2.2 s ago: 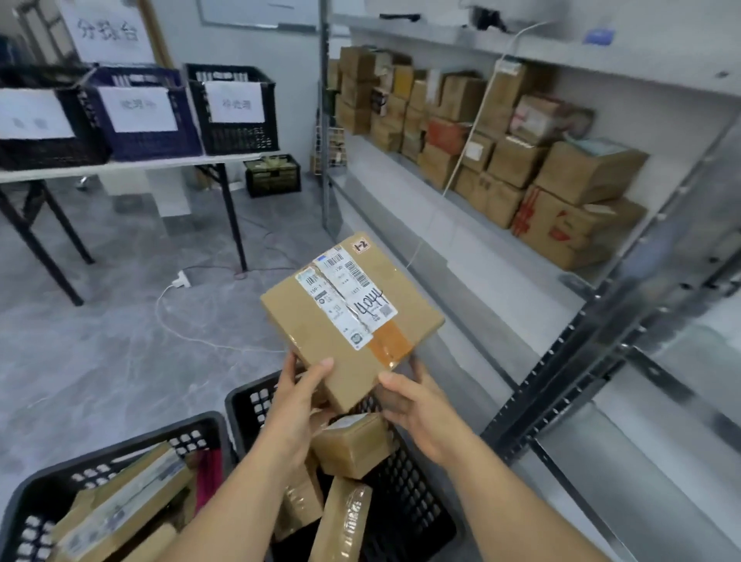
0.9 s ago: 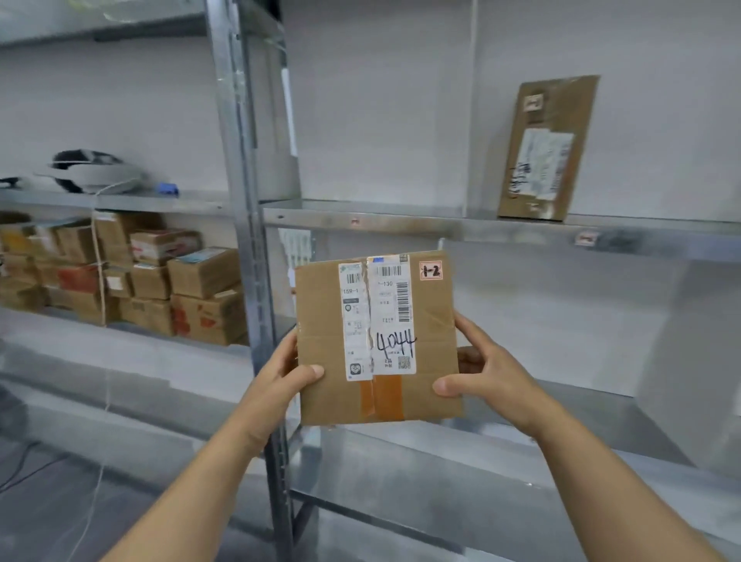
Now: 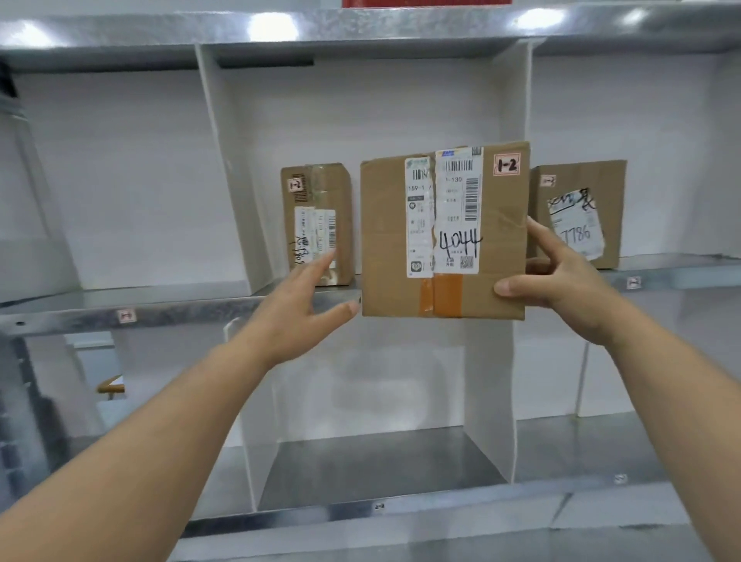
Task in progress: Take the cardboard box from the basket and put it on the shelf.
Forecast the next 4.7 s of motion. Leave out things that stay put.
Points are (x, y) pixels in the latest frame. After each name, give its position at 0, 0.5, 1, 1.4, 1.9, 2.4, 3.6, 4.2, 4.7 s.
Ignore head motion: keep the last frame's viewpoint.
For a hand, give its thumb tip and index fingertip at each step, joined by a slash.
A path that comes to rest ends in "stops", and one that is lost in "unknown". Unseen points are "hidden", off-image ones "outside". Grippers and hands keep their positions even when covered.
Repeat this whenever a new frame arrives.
flat cardboard box with orange tape, marked 4044: (443, 232) (438, 196) (426, 212) (433, 228) (433, 230) (433, 230) hidden hidden hidden
left hand: (358, 301)/(335, 243) (398, 240)/(387, 212) (397, 243)/(380, 222) (403, 258)/(389, 236) (400, 267)/(382, 227) (320, 463)/(301, 428) outside unknown
right hand: (497, 288)/(508, 213) (478, 241)/(496, 180) (459, 246)/(466, 197) (466, 262)/(477, 213) (472, 254)/(482, 219) (388, 432)/(384, 394) outside outside outside

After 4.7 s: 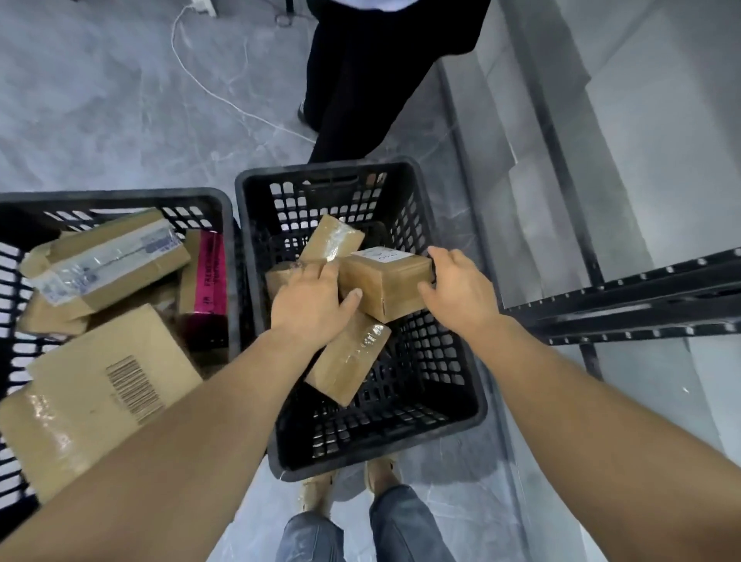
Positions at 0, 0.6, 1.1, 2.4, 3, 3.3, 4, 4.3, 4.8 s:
cardboard box with white label marked 0325: (386, 283) (395, 280) (383, 272) outside hidden hidden outside outside outside
left hand: (358, 285)/(333, 257) (387, 268)/(381, 290) (369, 306)/(357, 296) outside outside unknown
right hand: (425, 278)/(432, 246) (435, 274)/(439, 244) (423, 280)/(432, 248) outside unknown

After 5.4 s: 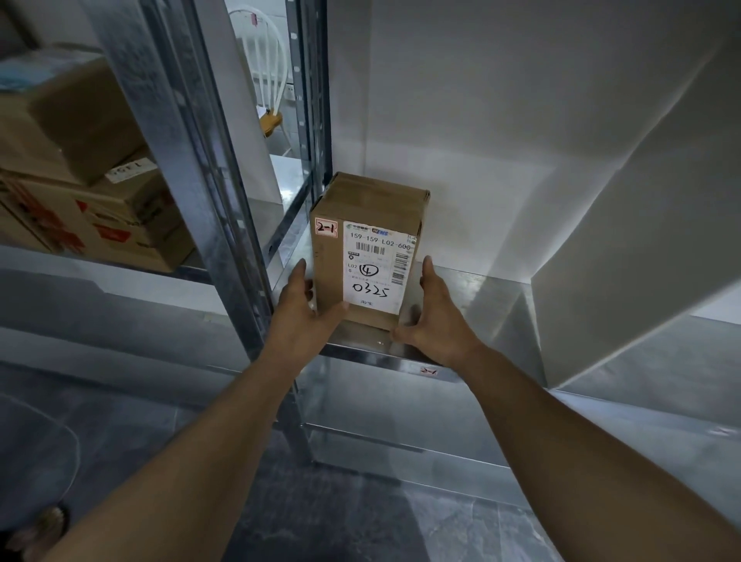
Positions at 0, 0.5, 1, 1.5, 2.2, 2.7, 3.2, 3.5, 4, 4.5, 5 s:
left hand: (348, 300)/(305, 257) (372, 416)/(322, 374) outside outside unknown
right hand: (384, 329)/(426, 256) (451, 399)/(448, 353) outside/(407, 514) outside unknown

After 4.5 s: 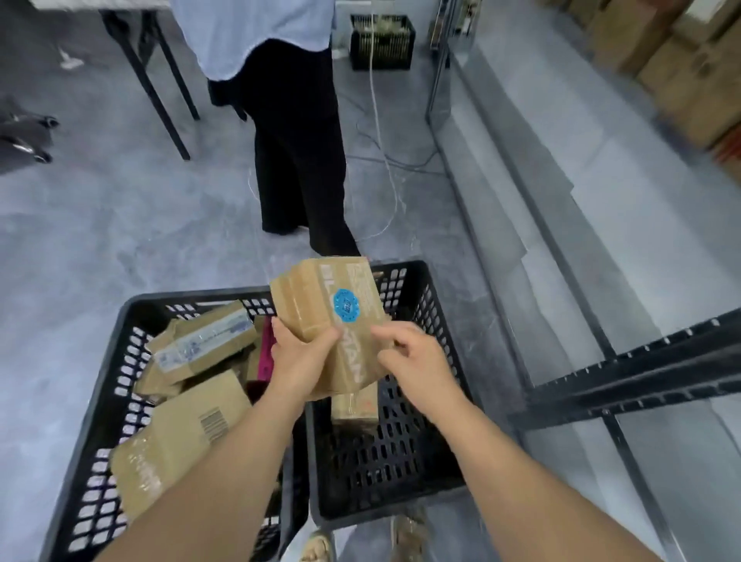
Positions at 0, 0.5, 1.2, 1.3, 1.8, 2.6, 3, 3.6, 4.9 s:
cardboard box with blue and white label: (332, 324) (355, 310) (361, 283) (375, 295) (527, 314) hidden hidden hidden hidden
left hand: (344, 325)/(290, 313) (325, 318)/(311, 290) (356, 340)/(342, 260) (352, 360)/(362, 280) (555, 425)/(428, 248) unknown
right hand: (381, 355)/(362, 327) (383, 354)/(387, 313) (395, 344)/(433, 272) (389, 374)/(403, 294) (461, 418)/(672, 316) unknown

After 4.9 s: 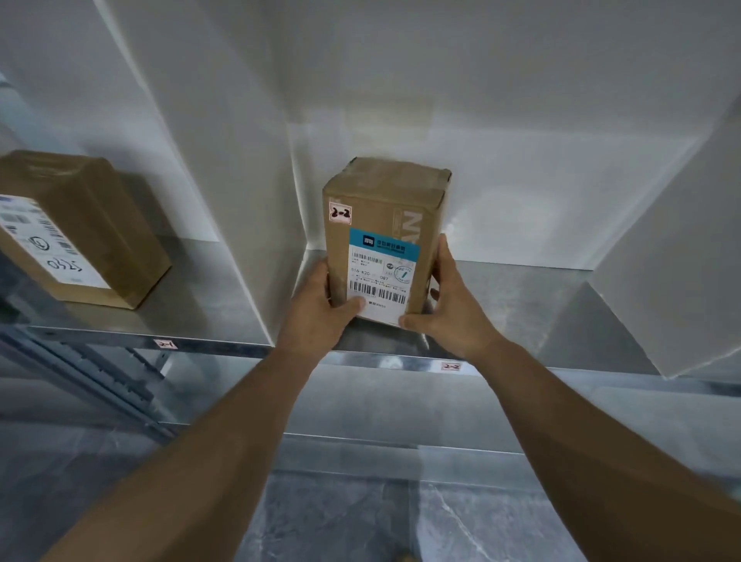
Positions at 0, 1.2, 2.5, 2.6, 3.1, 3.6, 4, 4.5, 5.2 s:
left hand: (358, 303)/(345, 279) (259, 484)/(234, 436) outside outside outside outside outside outside unknown
right hand: (398, 322)/(433, 233) (302, 501)/(312, 440) outside outside outside outside outside outside unknown

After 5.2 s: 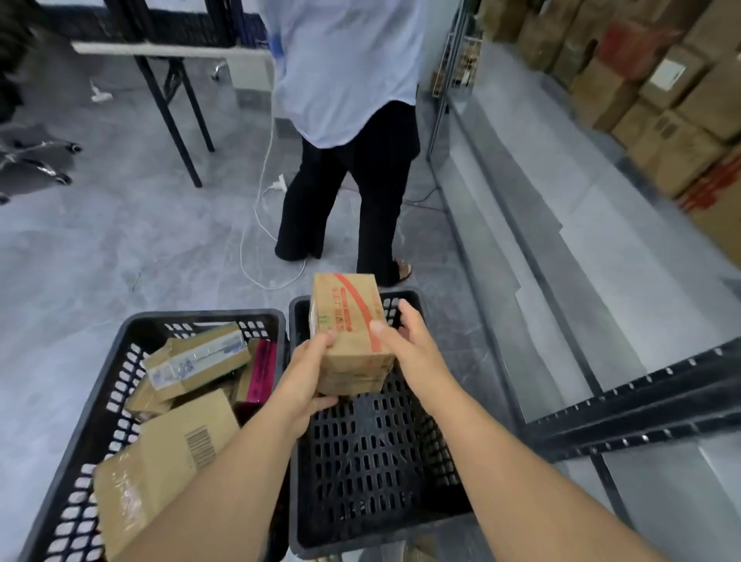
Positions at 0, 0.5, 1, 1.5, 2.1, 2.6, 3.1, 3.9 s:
small cardboard box with red stripe: (350, 331) (348, 275) (399, 269) (581, 370) outside hidden hidden hidden
left hand: (336, 331)/(335, 337) (341, 280)/(292, 264) (374, 281)/(373, 260) (574, 406)/(474, 295) unknown
right hand: (367, 318)/(394, 296) (354, 300)/(378, 270) (433, 292)/(460, 273) (583, 452)/(708, 367) unknown

